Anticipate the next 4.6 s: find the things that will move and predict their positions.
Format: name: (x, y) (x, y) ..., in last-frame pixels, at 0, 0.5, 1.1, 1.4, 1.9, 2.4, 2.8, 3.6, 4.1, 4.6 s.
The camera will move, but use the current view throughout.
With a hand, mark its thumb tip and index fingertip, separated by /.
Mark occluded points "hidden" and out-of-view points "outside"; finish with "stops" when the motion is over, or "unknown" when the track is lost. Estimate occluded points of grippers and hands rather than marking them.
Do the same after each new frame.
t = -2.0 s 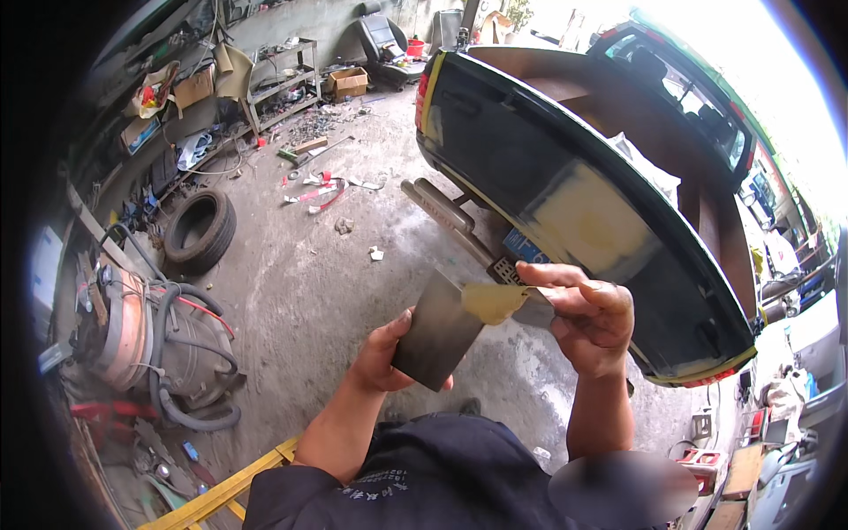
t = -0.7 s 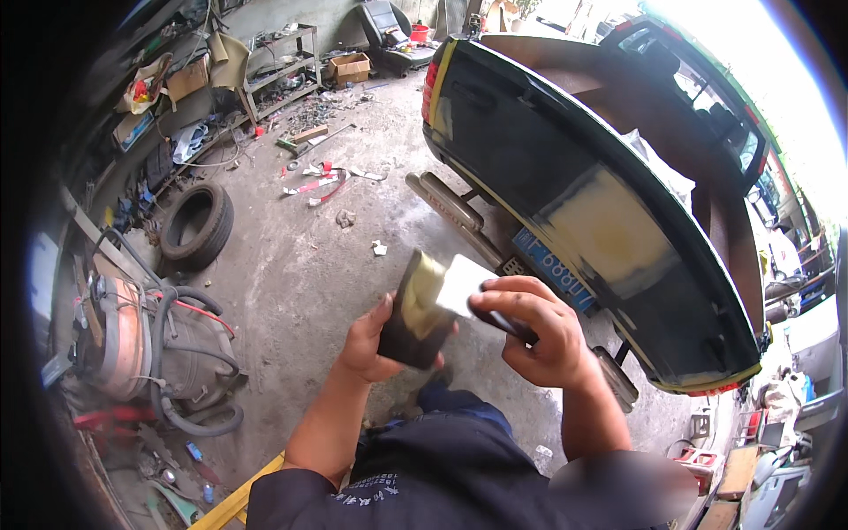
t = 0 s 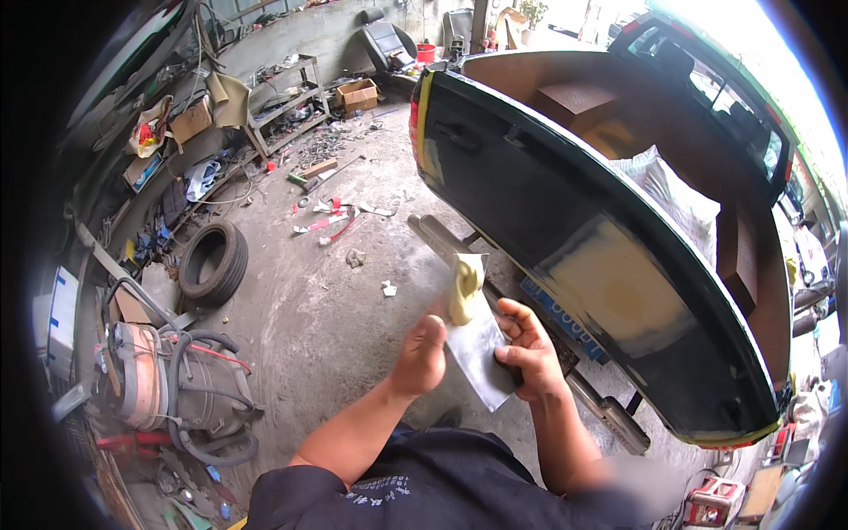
dark metal putty scraper: (440, 307) (432, 306) (436, 241) (453, 248) (482, 277) (509, 293) (472, 304) (464, 298) (493, 256) (499, 285)
shiny metal putty scraper: (481, 347) (474, 293) (447, 263) (466, 270) (553, 324) (538, 322) (528, 304) (507, 288) (502, 336) (536, 317)
left hand: (434, 321)/(461, 287) (407, 275)/(459, 294) (413, 231)/(449, 232) (431, 233)/(469, 240) (458, 245)/(507, 271) (487, 290)/(515, 291) (459, 260)/(501, 299) (454, 254)/(498, 293) (464, 232)/(510, 242) (472, 279)/(501, 285)
right hand: (496, 352)/(500, 302) (507, 331)/(480, 284) (455, 295)/(451, 252) (467, 311)/(468, 263) (554, 355)/(589, 317) (557, 334)/(601, 292) (528, 338)/(525, 290) (519, 341)/(509, 287) (513, 351)/(543, 320) (556, 326)/(597, 285)

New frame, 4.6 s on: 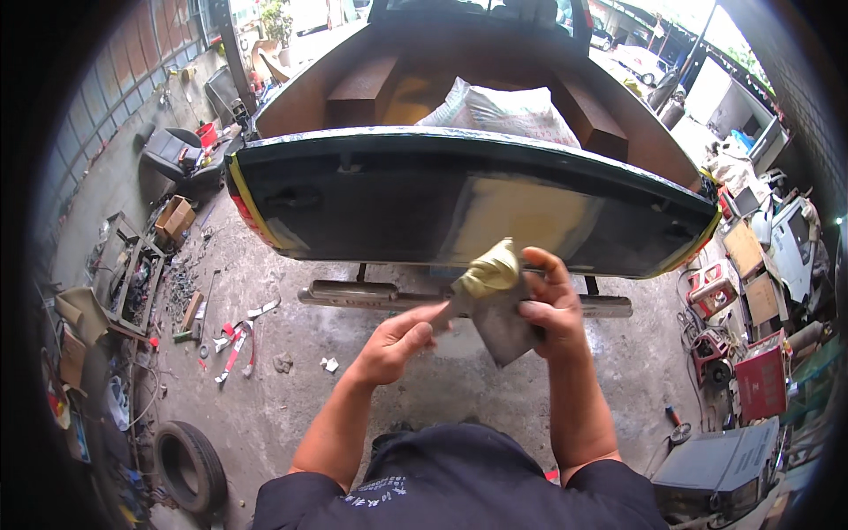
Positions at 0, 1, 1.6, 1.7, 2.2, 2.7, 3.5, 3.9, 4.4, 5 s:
dark metal putty scraper: (447, 311) (434, 326) (425, 320) (418, 317) (415, 315) (434, 303) (448, 294) (448, 286) (471, 283) (474, 279)
shiny metal putty scraper: (502, 314) (481, 355) (467, 351) (470, 360) (463, 309) (475, 306) (556, 292) (582, 249) (587, 206) (584, 203)
left hand: (424, 326)/(445, 308) (413, 334)/(428, 296) (414, 331)/(410, 298) (407, 329)/(402, 296) (407, 338)/(406, 293) (426, 335)/(428, 284) (432, 317)/(449, 278) (426, 302)/(450, 274) (451, 296)/(471, 273) (456, 290)/(474, 270)
right hand: (526, 310)/(526, 250) (493, 351)/(486, 302) (465, 372)/(470, 327) (468, 370)/(463, 333) (471, 345)/(451, 320) (475, 343)/(469, 316) (550, 303)/(554, 283) (576, 262)/(583, 239) (583, 221)/(580, 202) (577, 218)/(574, 199)

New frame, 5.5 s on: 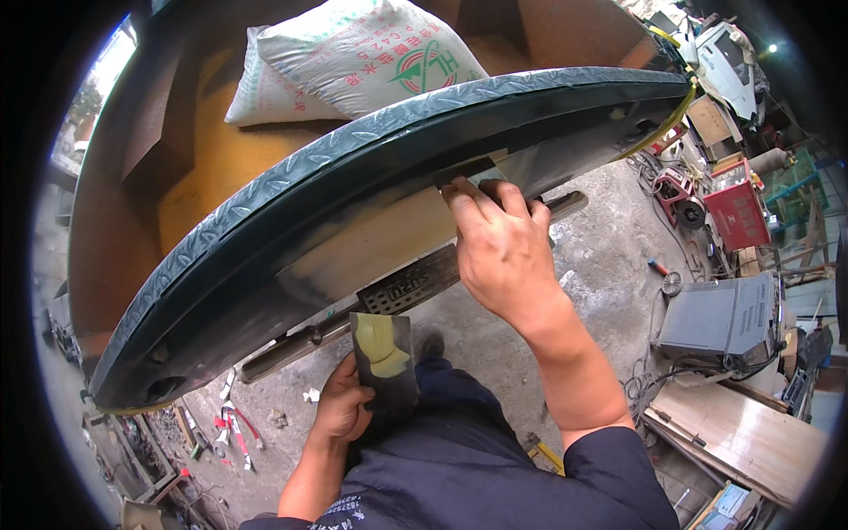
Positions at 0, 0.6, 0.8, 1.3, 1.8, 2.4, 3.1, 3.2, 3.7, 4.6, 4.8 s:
dark metal putty scraper: (384, 359) (381, 363) (382, 361) (379, 342) (369, 334) (347, 354) (339, 356) (340, 355) (337, 352) (306, 318) (302, 328)
shiny metal putty scraper: (476, 193) (495, 188) (496, 188) (499, 232) (504, 256) (492, 188) (503, 184) (476, 193) (524, 185) (475, 249) (527, 177)
left hand: (371, 397)/(376, 341) (370, 399)/(375, 342) (371, 400)/(375, 341) (372, 385)/(366, 321) (372, 388)/(345, 314) (336, 398)/(330, 328) (331, 398)/(326, 330) (332, 397)/(326, 329) (329, 396)/(322, 326) (307, 379)/(278, 294) (300, 382)/(277, 302)
right hand: (470, 231)/(455, 195) (488, 222)/(473, 186) (498, 217)/(484, 185) (502, 272)/(493, 234) (500, 288)/(499, 253) (472, 213)/(477, 177) (488, 208)/(496, 175) (453, 228)/(458, 189) (514, 209)/(522, 175) (459, 273)/(476, 235) (502, 203)/(524, 171)

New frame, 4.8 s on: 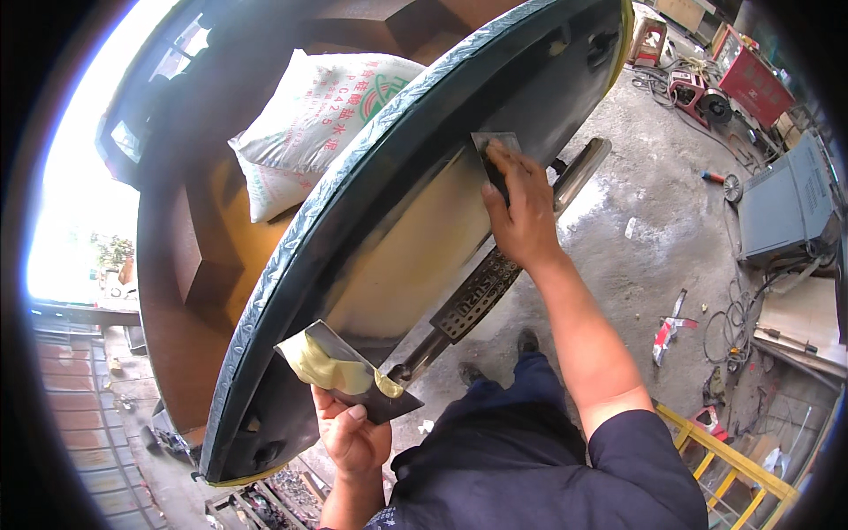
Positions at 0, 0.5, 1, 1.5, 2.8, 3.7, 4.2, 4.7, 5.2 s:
dark metal putty scraper: (347, 372) (337, 376) (339, 381) (343, 378) (349, 382) (337, 389) (329, 401) (370, 437) (352, 455)
shiny metal putty scraper: (498, 159) (435, 235) (450, 211) (442, 220) (460, 199) (391, 371) (442, 377) (433, 427) (433, 399)
left hand: (358, 417)/(321, 358) (347, 419)/(315, 363) (346, 422)/(315, 368) (352, 419)/(322, 365) (357, 423)/(326, 365) (348, 428)/(318, 374) (353, 440)/(305, 400) (400, 466)/(350, 444) (376, 483)/(329, 457)
right hand: (488, 195)/(491, 155) (440, 271)/(435, 235) (460, 242)/(451, 211) (458, 249)/(442, 220) (459, 230)/(455, 201) (407, 404)/(386, 376) (447, 410)/(433, 388) (458, 461)/(434, 458) (455, 426)/(435, 404)

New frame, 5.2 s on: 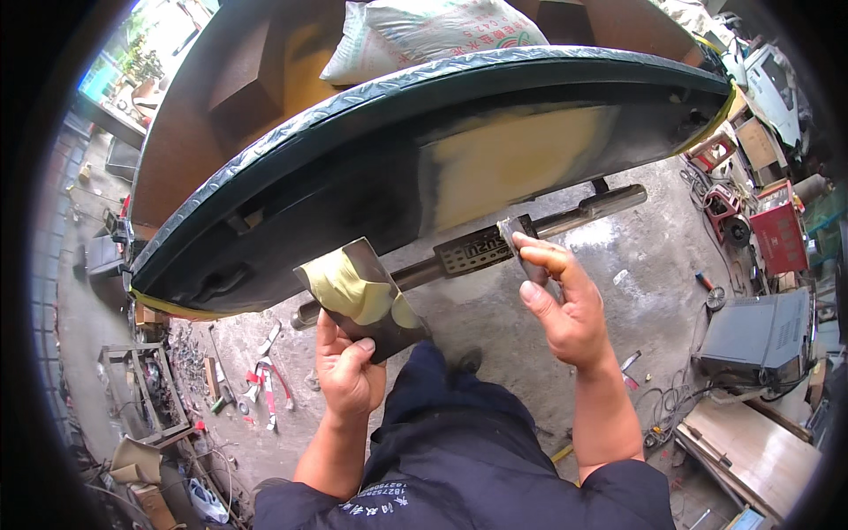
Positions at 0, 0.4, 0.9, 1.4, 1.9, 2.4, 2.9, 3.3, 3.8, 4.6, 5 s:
dark metal putty scraper: (362, 299) (378, 252) (358, 212) (345, 233) (349, 253) (354, 250) (353, 250) (356, 250) (363, 250) (368, 250) (385, 235)
shiny metal putty scraper: (522, 250) (417, 271) (474, 228) (496, 170) (462, 159) (460, 164) (478, 157) (501, 145) (534, 132) (571, 124) (507, 163)
left hand: (366, 348)/(334, 290) (375, 307)/(357, 236) (369, 284)/(326, 211) (347, 294)/(307, 232) (350, 308)/(324, 242) (347, 300)/(332, 239) (347, 299)/(332, 237) (351, 300)/(339, 235) (356, 300)/(344, 235) (363, 297)/(347, 231) (375, 286)/(362, 217)
right hand: (525, 288)/(522, 255) (438, 321)/(424, 284) (470, 288)/(456, 265) (498, 217)/(478, 182) (462, 197)/(446, 173) (458, 203)/(444, 178) (480, 193)/(465, 170) (505, 181)/(489, 154) (533, 163)/(519, 141) (574, 152)/(557, 129) (523, 226)/(512, 194)

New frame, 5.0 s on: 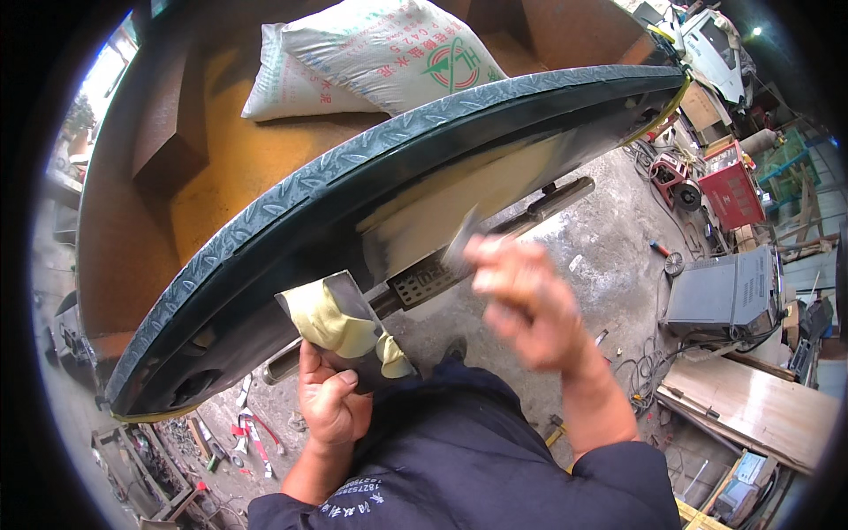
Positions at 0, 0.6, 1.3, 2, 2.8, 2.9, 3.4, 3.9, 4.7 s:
dark metal putty scraper: (346, 330) (326, 338) (303, 345) (296, 350) (296, 334) (304, 327) (301, 330) (317, 344) (330, 330)
shiny metal putty scraper: (466, 246) (549, 161) (419, 226) (508, 173) (432, 293) (420, 315) (475, 230) (443, 190) (408, 369)
left hand: (349, 384)/(318, 317) (336, 394)/(301, 323) (312, 394)/(276, 328) (305, 403)/(269, 336) (317, 386)/(268, 326) (325, 380)/(275, 324) (327, 383)/(265, 340) (335, 397)/(285, 347) (344, 385)/(308, 317)
right hand: (491, 313)/(477, 288) (545, 182)/(539, 150) (403, 272)/(395, 230) (489, 205)/(492, 172) (441, 344)/(417, 317) (432, 370)/(408, 357) (478, 274)/(456, 247) (453, 236)/(430, 206) (444, 392)/(427, 371)

